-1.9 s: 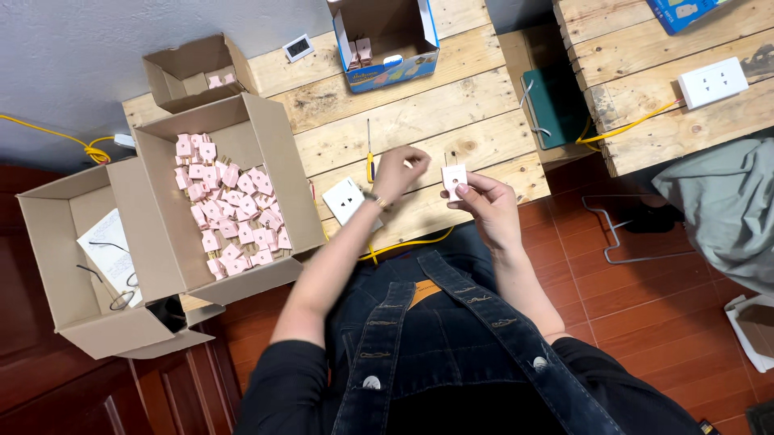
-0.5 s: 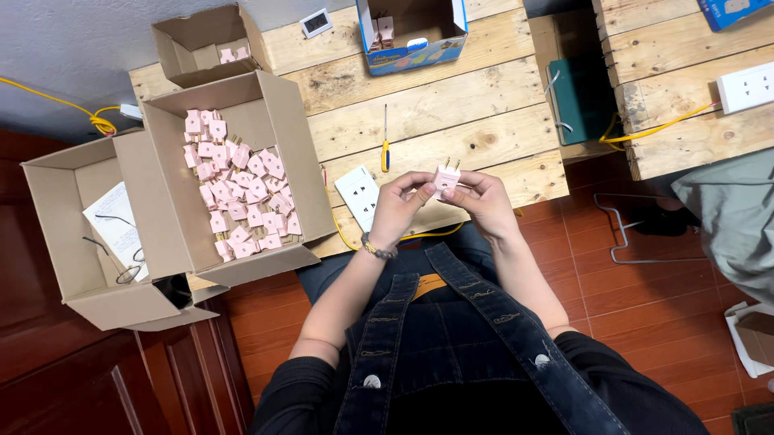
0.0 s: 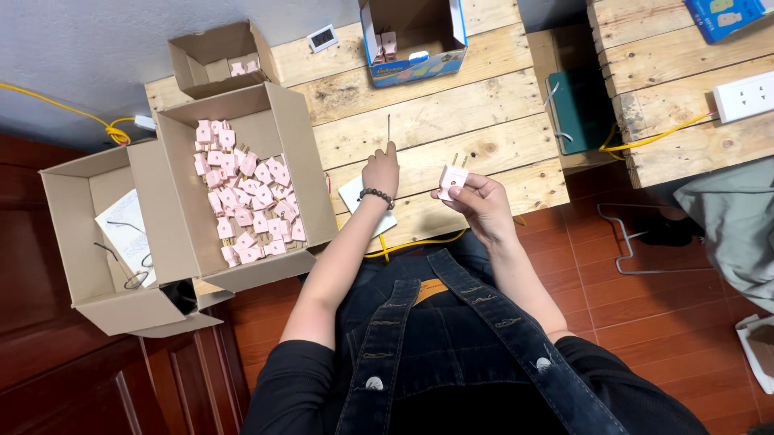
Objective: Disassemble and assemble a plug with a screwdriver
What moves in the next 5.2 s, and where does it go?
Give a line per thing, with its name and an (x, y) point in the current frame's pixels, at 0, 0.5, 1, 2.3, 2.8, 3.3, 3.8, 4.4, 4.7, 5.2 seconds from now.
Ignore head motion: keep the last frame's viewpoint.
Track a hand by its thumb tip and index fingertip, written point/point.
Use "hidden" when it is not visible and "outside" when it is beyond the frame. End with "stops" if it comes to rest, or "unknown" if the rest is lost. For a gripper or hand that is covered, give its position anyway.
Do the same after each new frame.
yellow and blue screwdriver: (388, 145) (392, 200) (416, 232) (429, 222) (430, 221) (438, 223) (427, 222) (431, 221) (425, 223) (425, 213)
pink two-pin plug: (453, 180) (468, 174) (464, 178) (466, 174) (466, 174) (469, 173) (466, 172) (467, 171) (468, 170) (461, 171)
left hand: (396, 166)/(388, 146) (394, 207)/(396, 185) (415, 241)/(412, 229) (430, 234)/(457, 204) (435, 229)/(456, 203) (441, 242)/(472, 221) (427, 231)/(449, 201) (432, 235)/(453, 204) (436, 229)/(412, 177) (451, 237)/(435, 187)
right hand: (447, 189)/(445, 176) (460, 185)/(465, 169) (454, 190)/(463, 173) (453, 189)/(468, 170) (454, 189)/(470, 169) (458, 186)/(472, 170) (459, 185)/(472, 171) (458, 186)/(473, 170) (457, 183)/(471, 167) (452, 185)/(466, 170)

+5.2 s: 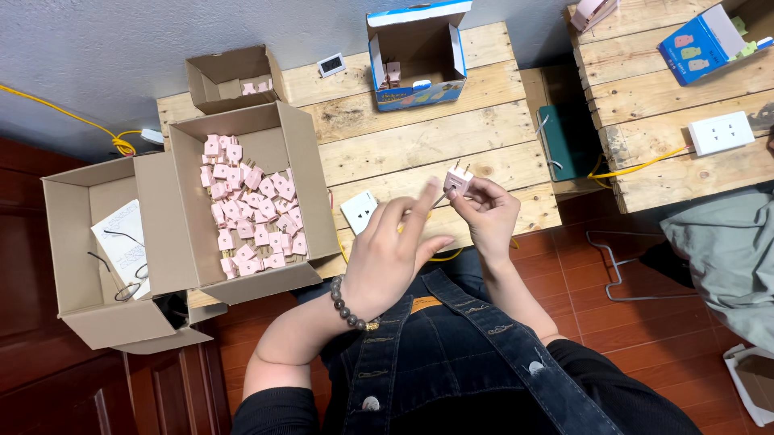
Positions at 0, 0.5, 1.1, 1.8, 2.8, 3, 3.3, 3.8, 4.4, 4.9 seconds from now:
yellow and blue screwdriver: (427, 209) (424, 212) (426, 212) (429, 213) (288, 208) (256, 234) (277, 227) (278, 227) (277, 229) (297, 229)
pink two-pin plug: (457, 181) (464, 177) (457, 182) (464, 180) (442, 188) (442, 134) (399, 53) (403, 57) (401, 69) (393, 106)
left hand: (450, 235)/(436, 186) (442, 229)/(440, 185) (449, 233)/(436, 179) (429, 230)/(451, 195) (279, 225)/(280, 205) (255, 249)/(250, 232) (272, 240)/(270, 226) (273, 241)/(272, 229) (271, 243)/(270, 231) (304, 241)/(290, 226)
right hand: (449, 194)/(462, 180) (456, 192)/(468, 178) (449, 195)/(462, 181) (457, 192)/(469, 178) (440, 195)/(444, 185) (444, 143)/(446, 139) (403, 62)/(408, 54) (413, 77)/(416, 66) (401, 80)/(418, 69) (416, 95)/(411, 87)

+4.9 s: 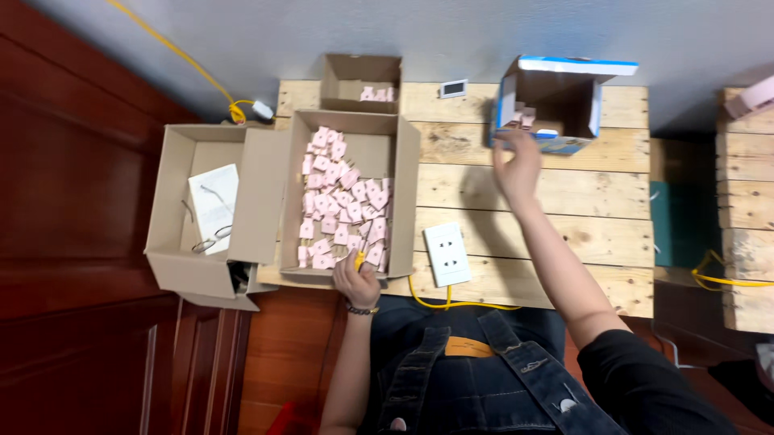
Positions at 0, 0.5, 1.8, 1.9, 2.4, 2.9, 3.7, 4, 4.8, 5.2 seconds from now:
yellow and blue screwdriver: (360, 254) (404, 256) (450, 338) (446, 328) (436, 324) (446, 329) (455, 350) (460, 352) (471, 331) (476, 334)
pink two-pin plug: hidden hidden (501, 276) (503, 275) (494, 273) (490, 279) (488, 277) (487, 282) (511, 280) (524, 280)
left hand: (367, 267)/(354, 249) (409, 268)/(399, 250) (448, 362)/(445, 339) (441, 350)/(440, 327) (426, 343)/(425, 323) (439, 347)/(433, 332) (444, 374)/(447, 356) (445, 372)/(454, 359) (465, 341)/(437, 341) (475, 347)/(463, 330)
right hand: (499, 142)/(496, 134) (377, 182)/(376, 180) (498, 290)/(498, 264) (505, 285)/(499, 260) (493, 289)/(491, 252) (506, 277)/(477, 272) (486, 292)/(486, 272) (486, 298)/(487, 277) (495, 294)/(510, 281) (507, 293)/(521, 285)

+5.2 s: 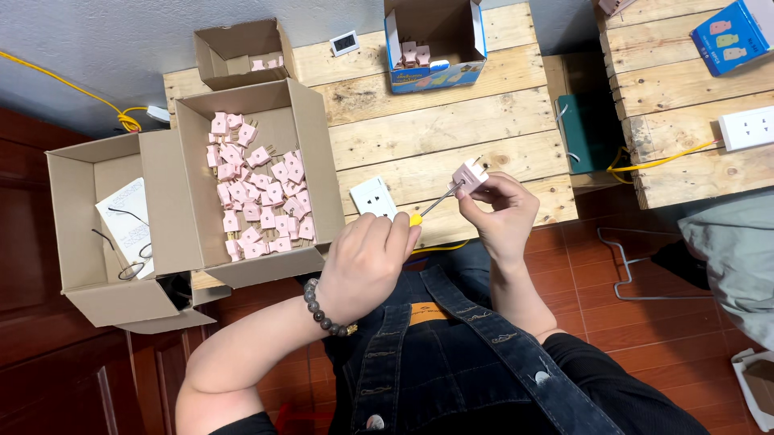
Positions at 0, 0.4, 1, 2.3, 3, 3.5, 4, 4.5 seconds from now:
yellow and blue screwdriver: (417, 217) (417, 221) (424, 222) (406, 218) (417, 226) (422, 221) (410, 196) (421, 198)
left hand: (416, 229)/(405, 216) (418, 236)/(408, 218) (428, 241)/(417, 217) (397, 241)/(407, 208) (412, 234)/(414, 222) (424, 240)/(430, 228) (394, 187)/(395, 159) (436, 203)/(424, 169)
right hand: (454, 192)/(466, 181) (469, 184)/(481, 172) (463, 190)/(475, 179) (469, 184)/(477, 173) (462, 190)/(471, 175) (452, 196)/(461, 181) (455, 182)/(467, 168) (451, 181)/(462, 165)

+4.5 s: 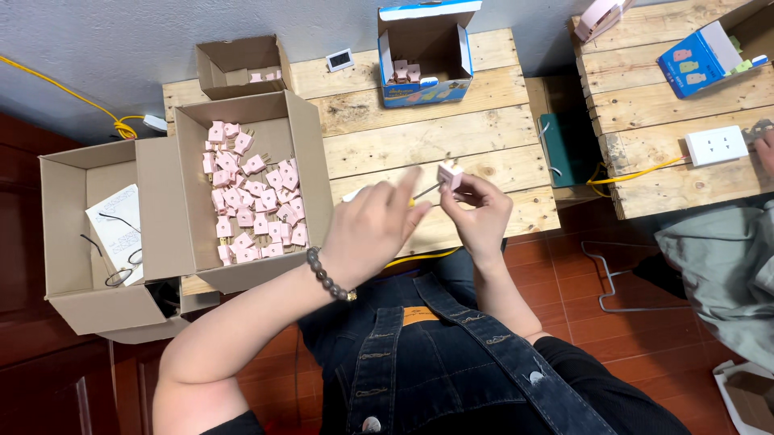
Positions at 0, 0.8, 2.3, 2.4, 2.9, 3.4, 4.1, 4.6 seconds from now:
yellow and blue screwdriver: (412, 201) (413, 198) (402, 207) (402, 207) (394, 206) (392, 192) (413, 199) (406, 196)
pink two-pin plug: (450, 175) (459, 165) (456, 163) (456, 161) (449, 165) (446, 167) (466, 160) (460, 168)
left hand: (427, 205)/(416, 174) (421, 211)/(421, 179) (403, 216)/(396, 205) (402, 216)/(395, 207) (387, 201)/(397, 212) (393, 200)/(385, 190) (404, 213)/(409, 194) (402, 212)/(398, 190)
right hand: (440, 189)/(451, 174) (449, 179)/(459, 168) (444, 172)/(454, 161) (444, 169)/(453, 156) (441, 174)/(449, 159) (438, 181)/(448, 167) (459, 173)/(467, 158) (459, 175)/(458, 161)

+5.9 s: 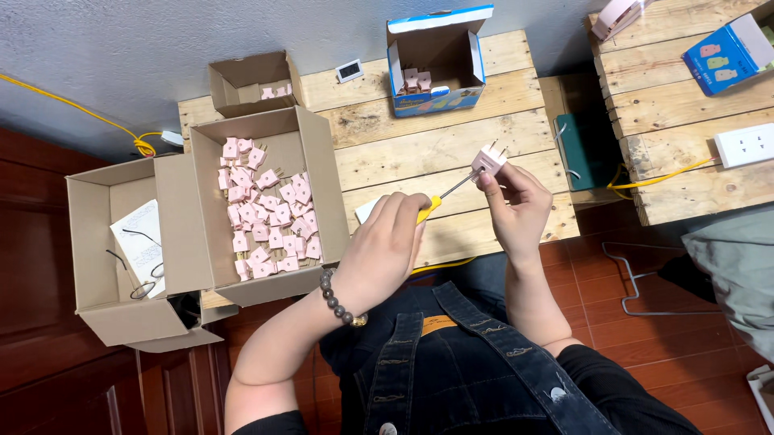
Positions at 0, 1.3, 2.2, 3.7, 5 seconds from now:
yellow and blue screwdriver: (437, 201) (443, 201) (442, 200) (398, 185) (423, 180)
pink two-pin plug: (487, 163) (479, 166) (476, 170) (439, 189) (446, 189)
left hand: (420, 219)/(425, 198) (440, 223)/(436, 202) (439, 223)/(425, 204) (437, 203)/(439, 177) (435, 183)/(437, 162)
right hand: (487, 174)/(493, 159) (477, 175)/(480, 160) (475, 178)/(477, 163) (445, 183)/(438, 183) (454, 185)/(444, 180)

